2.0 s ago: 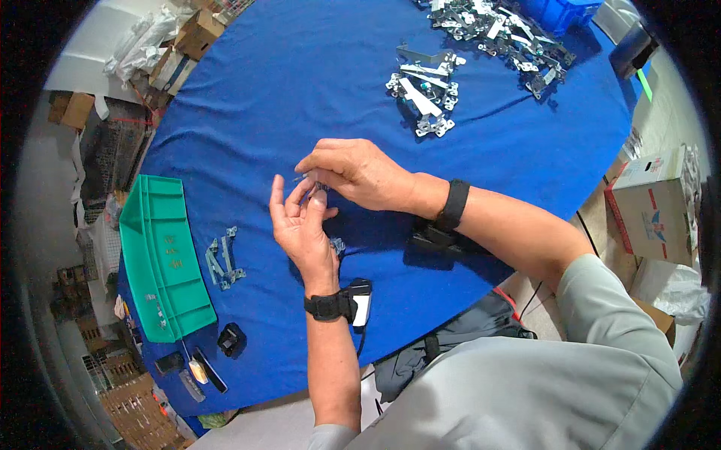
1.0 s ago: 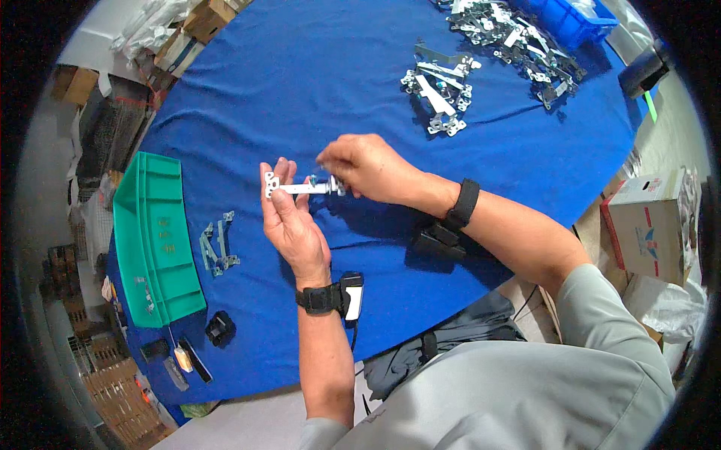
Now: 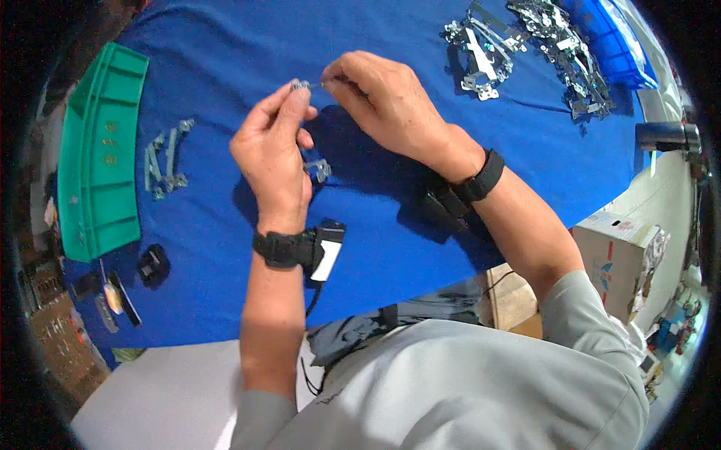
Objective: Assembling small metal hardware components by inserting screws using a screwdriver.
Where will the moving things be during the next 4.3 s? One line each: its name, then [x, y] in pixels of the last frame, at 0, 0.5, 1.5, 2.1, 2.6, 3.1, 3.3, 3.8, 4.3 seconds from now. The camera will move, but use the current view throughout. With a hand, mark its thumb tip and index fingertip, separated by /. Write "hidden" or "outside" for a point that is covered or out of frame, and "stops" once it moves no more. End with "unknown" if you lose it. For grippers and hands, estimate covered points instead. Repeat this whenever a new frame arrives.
silver metal bracket: [300, 85] [304, 83] [310, 87] [310, 84] [311, 86] [313, 81] [305, 87] [294, 104] [295, 105]
small thin screwdriver: [320, 83] [323, 81] [344, 84] [345, 80] [346, 83] [350, 78] [343, 83] [322, 97] hidden
left hand: [300, 89]/[296, 83] [307, 92]/[303, 82] [310, 93]/[305, 84] [310, 91]/[305, 83] [311, 93]/[303, 83] [313, 89]/[305, 78] [301, 97]/[295, 86] [287, 108]/[284, 97] [286, 108]/[285, 97]
right hand: [333, 88]/[335, 79] [334, 86]/[342, 75] [337, 88]/[349, 80] [338, 85]/[350, 77] [340, 88]/[351, 79] [337, 87]/[349, 77] [329, 94]/[342, 91] [320, 101]/[338, 97] [321, 100]/[335, 98]

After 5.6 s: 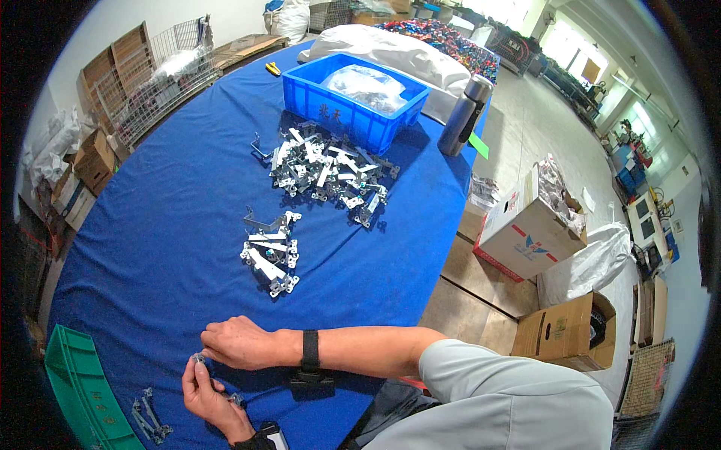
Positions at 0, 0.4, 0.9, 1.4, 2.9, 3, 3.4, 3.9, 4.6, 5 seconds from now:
left hand: [196, 364]/[191, 355] [207, 354]/[200, 347] [200, 359]/[196, 353] [204, 356]/[198, 349] stops
right hand: [208, 354]/[216, 344] [218, 342]/[223, 335] [213, 348]/[213, 340] stops

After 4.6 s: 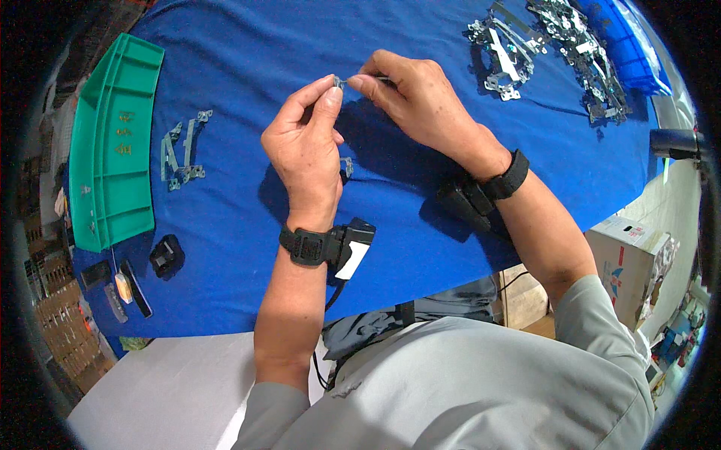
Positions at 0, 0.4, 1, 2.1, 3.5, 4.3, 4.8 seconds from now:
silver metal bracket: [338, 82] [336, 82] [338, 89] [334, 93] stops
left hand: [338, 90]/[331, 77] [338, 90]/[332, 78] [333, 99]/[332, 76] [324, 104]/[328, 82] stops

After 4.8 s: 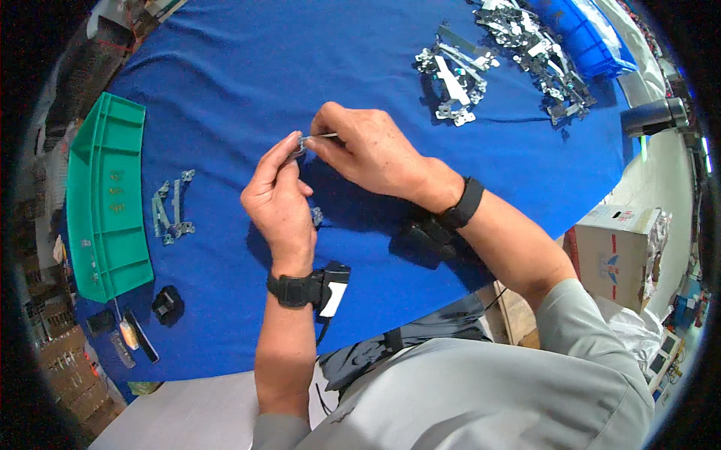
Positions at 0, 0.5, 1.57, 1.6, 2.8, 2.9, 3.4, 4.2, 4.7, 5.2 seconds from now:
silver metal bracket: [300, 150] [298, 148] [300, 154] [300, 154] [282, 142] [286, 141] [287, 144] [293, 143] [293, 144] [298, 141]
left hand: [290, 157]/[290, 133] [290, 157]/[291, 134] [301, 152]/[256, 124] [300, 152]/[259, 124] [282, 149]/[279, 134] [284, 149]/[280, 134] [285, 152]/[278, 136] [293, 151]/[283, 136] stops

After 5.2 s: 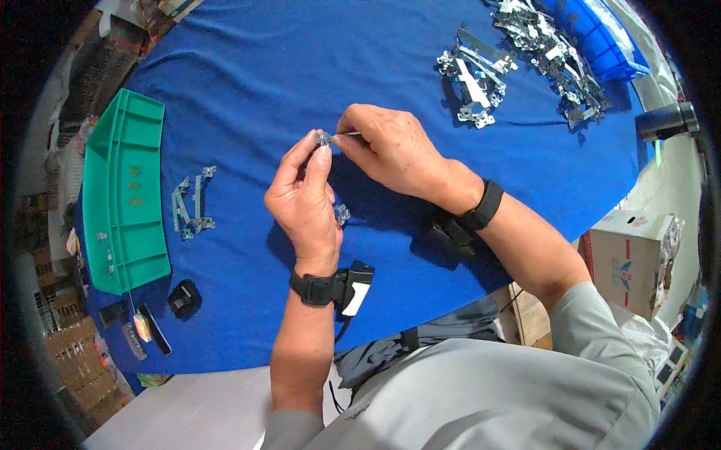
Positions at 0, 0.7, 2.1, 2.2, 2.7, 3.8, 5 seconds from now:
small thin screwdriver: [350, 134] [348, 134] [333, 142] [334, 142] [352, 134] [349, 136] [332, 136]

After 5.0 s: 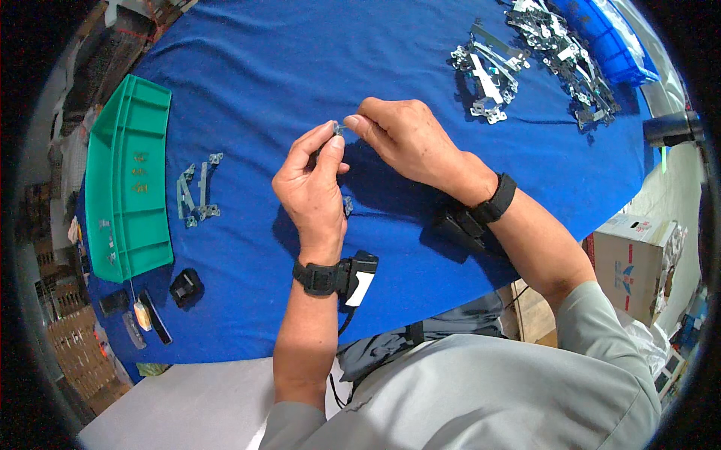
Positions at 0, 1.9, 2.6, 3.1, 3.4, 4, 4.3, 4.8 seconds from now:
small thin screwdriver: [345, 125] [343, 130] [368, 123] [366, 122] [343, 125] [361, 124] stops

